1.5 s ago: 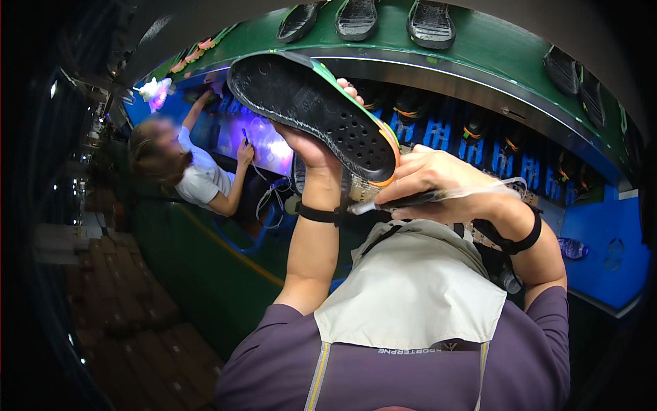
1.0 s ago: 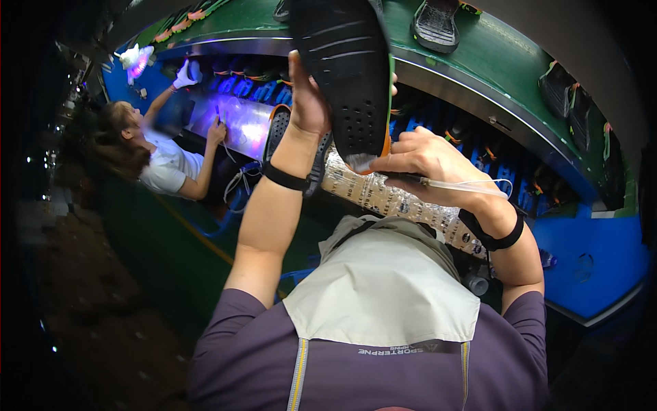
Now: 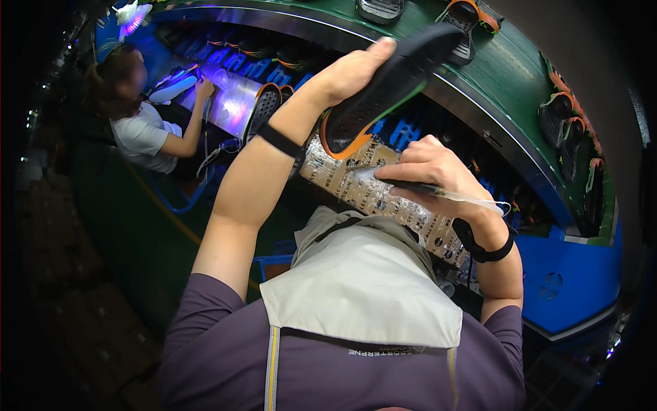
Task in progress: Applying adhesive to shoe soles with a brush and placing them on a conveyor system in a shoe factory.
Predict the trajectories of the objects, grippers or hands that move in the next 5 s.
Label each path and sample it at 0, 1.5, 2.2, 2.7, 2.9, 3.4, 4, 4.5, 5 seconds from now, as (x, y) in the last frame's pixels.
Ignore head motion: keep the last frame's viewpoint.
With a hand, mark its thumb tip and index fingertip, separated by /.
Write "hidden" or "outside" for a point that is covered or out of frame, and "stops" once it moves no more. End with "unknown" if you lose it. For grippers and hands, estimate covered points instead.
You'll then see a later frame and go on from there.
black sole with orange and green trim: (388, 90) (352, 106) (358, 129) (346, 100) (336, 94) (323, 79) (313, 70) (322, 75) (376, 94)
glue brush with feed tube: (400, 183) (372, 168) (389, 84) (370, 118) (348, 145) (354, 143) (360, 185) (359, 180) (362, 175)
left hand: (384, 41)/(398, 77) (328, 118)/(371, 116) (320, 124)/(367, 116) (315, 116)/(356, 107) (310, 126)/(355, 111) (288, 99)/(339, 86) (267, 79)/(359, 75) (267, 70)/(346, 68) (334, 69)/(362, 83)
right hand: (394, 196)/(382, 177) (362, 173)/(362, 164) (375, 87)/(382, 68) (355, 128)/(349, 110) (341, 159)/(331, 142) (348, 151)/(345, 140) (358, 197)/(342, 182) (360, 193)/(338, 175) (363, 193)/(344, 173)

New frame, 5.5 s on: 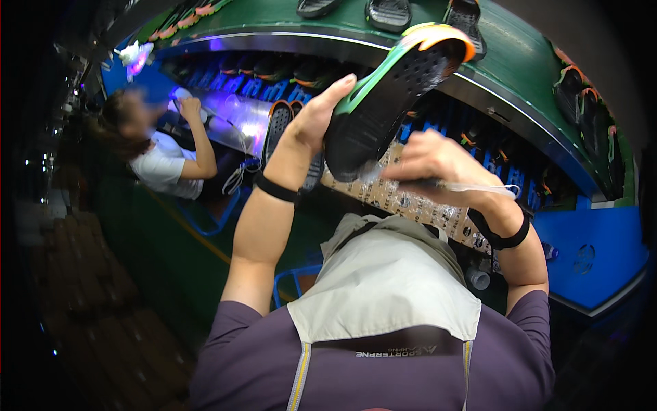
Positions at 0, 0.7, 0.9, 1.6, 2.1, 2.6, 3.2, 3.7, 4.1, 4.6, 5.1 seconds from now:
black sole with orange and green trim: (390, 101) (364, 120) (363, 121) (351, 116) (333, 109) (340, 130) (268, 34) (258, 11) (263, 10) (268, 9) (274, 8)
glue brush with feed tube: (409, 181) (394, 183) (418, 111) (410, 135) (413, 155) (401, 151) (413, 156) (417, 150) (418, 132) stops
left hand: (348, 75)/(384, 88) (321, 113)/(372, 109) (328, 135)/(368, 117) (336, 149)/(354, 115) (335, 151)/(332, 109) (328, 151)/(343, 131) (226, 36)/(287, 12) (267, 22)/(243, 22) (268, 13)/(259, 1) (234, 14)/(220, 13) (245, 30)/(225, 30)
right hand: (406, 195)/(388, 181) (392, 197)/(374, 178) (415, 118)/(404, 106) (403, 140)/(397, 132) (409, 159)/(401, 151) (400, 162)/(396, 144) (413, 164)/(408, 150) (416, 154)/(414, 145) (415, 136)/(414, 127) (413, 133)/(416, 129) (418, 136)/(416, 130)

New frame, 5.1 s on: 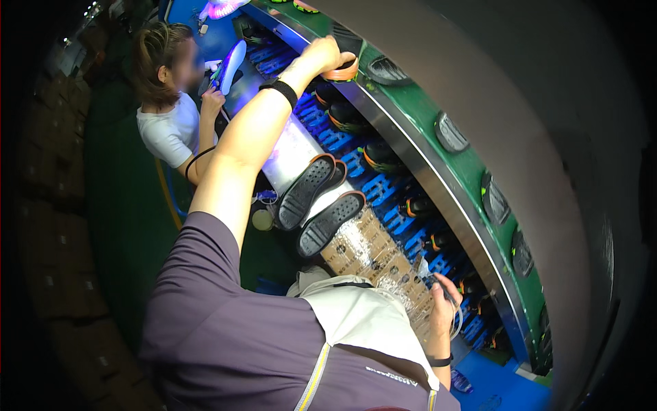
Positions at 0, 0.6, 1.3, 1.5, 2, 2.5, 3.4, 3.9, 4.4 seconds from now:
black sole with orange and green trim: (344, 53) (367, 215) (398, 273) (401, 266) (411, 276) (404, 266) (391, 217) (419, 225) (454, 243)
glue brush with feed tube: (437, 283) (448, 296) (442, 258) (425, 276) (457, 265) (439, 279) (419, 299) stops
left hand: (348, 58)/(328, 40) (372, 224)/(385, 214) (380, 241)/(416, 246) (384, 235)/(417, 239) (391, 251)/(425, 251) (386, 239)/(420, 240) (356, 190)/(428, 204) (382, 187)/(451, 203) (472, 207)/(475, 223)
right hand: (435, 286)/(435, 277) (449, 298)/(448, 287) (436, 257)/(434, 247) (417, 277)/(418, 264) (447, 268)/(449, 254) (436, 286)/(432, 272) (411, 311)/(412, 301) (409, 318)/(409, 302) (412, 310)/(408, 296)

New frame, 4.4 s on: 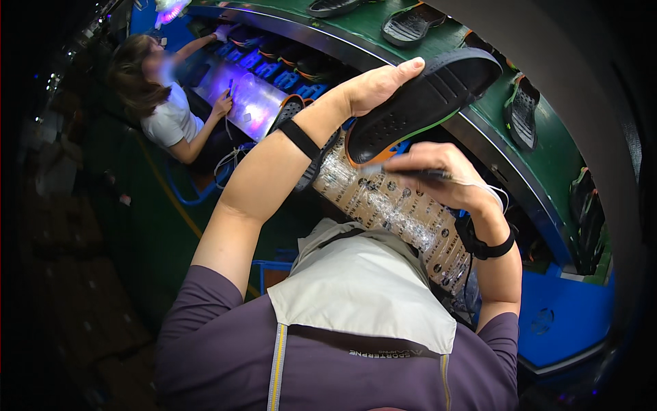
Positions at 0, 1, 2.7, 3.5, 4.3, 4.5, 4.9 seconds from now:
black sole with orange and green trim: (423, 105) (336, 179) (375, 145) (356, 112) (332, 90) (332, 86) (359, 88)
glue brush with feed tube: (407, 171) (434, 177) (404, 120) (371, 137) (362, 165) (368, 177) (380, 178)
left hand: (417, 57)/(437, 83) (300, 149)/(338, 165) (342, 144)/(378, 138) (322, 128)/(365, 121) (297, 107)/(358, 99) (294, 104)/(362, 96) (312, 87)/(381, 98)
right hand: (402, 184)/(390, 164) (432, 178)/(428, 172) (392, 119)/(397, 105) (363, 150)/(361, 127) (359, 180)/(350, 158) (368, 190)/(358, 170) (382, 194)/(373, 171)

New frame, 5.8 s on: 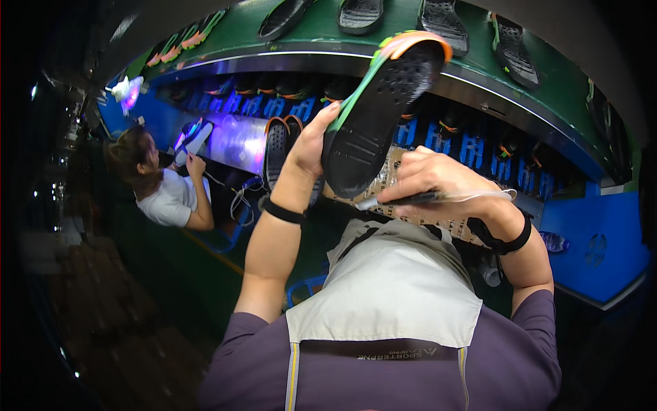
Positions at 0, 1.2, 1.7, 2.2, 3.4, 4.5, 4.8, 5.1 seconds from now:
black sole with orange and green trim: (380, 113) (349, 136) (340, 140) (329, 138) (330, 169) (247, 41) (249, 37) (252, 32)
glue brush with feed tube: (402, 199) (382, 142) (398, 143) (401, 163) (379, 175) (433, 153) (426, 145) (421, 143)
left hand: (335, 103)/(369, 102) (314, 137)/(360, 129) (311, 156)/(337, 139) (312, 163)/(325, 135) (299, 176)/(333, 160) (257, 39)/(239, 32) (241, 36)/(236, 34) (209, 45)/(204, 47)
right hand: (400, 215)/(385, 201) (380, 152)/(368, 133) (396, 146)/(387, 140) (395, 167)/(389, 161) (380, 186)/(368, 176) (433, 158)/(432, 146) (426, 149)/(427, 140) (420, 149)/(421, 140)

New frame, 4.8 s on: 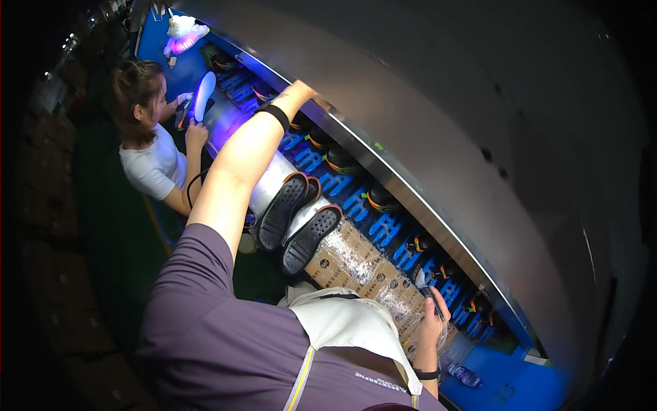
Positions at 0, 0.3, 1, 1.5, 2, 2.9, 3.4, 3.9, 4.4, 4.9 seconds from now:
black sole with orange and green trim: (345, 84) (350, 82) (363, 78) stops
black sole with orange and green trim: hidden hidden (311, 86) (362, 243) (383, 283) (396, 286) (401, 276) (380, 252) (370, 239) (404, 241)
glue brush with feed tube: (429, 294) (425, 288) (426, 297) (435, 298) (425, 271) (431, 288) (446, 293) (405, 316) (394, 335) (399, 329)
left hand: (339, 77)/(333, 68) (298, 52)/(290, 48) (304, 92)/(292, 84) (354, 248)/(373, 236) (360, 259)/(395, 260) (381, 267)/(409, 258) (384, 251)/(416, 253) (352, 232)/(404, 236) (333, 220)/(401, 226) (356, 210)/(427, 230)
right hand: (428, 299)/(431, 289) (422, 294)/(426, 285) (424, 301)/(427, 289) (437, 302)/(436, 291) (420, 272)/(420, 261) (422, 296)/(424, 281) (441, 296)/(440, 282) (397, 325)/(397, 310) (387, 343)/(385, 333) (389, 332)/(385, 321)

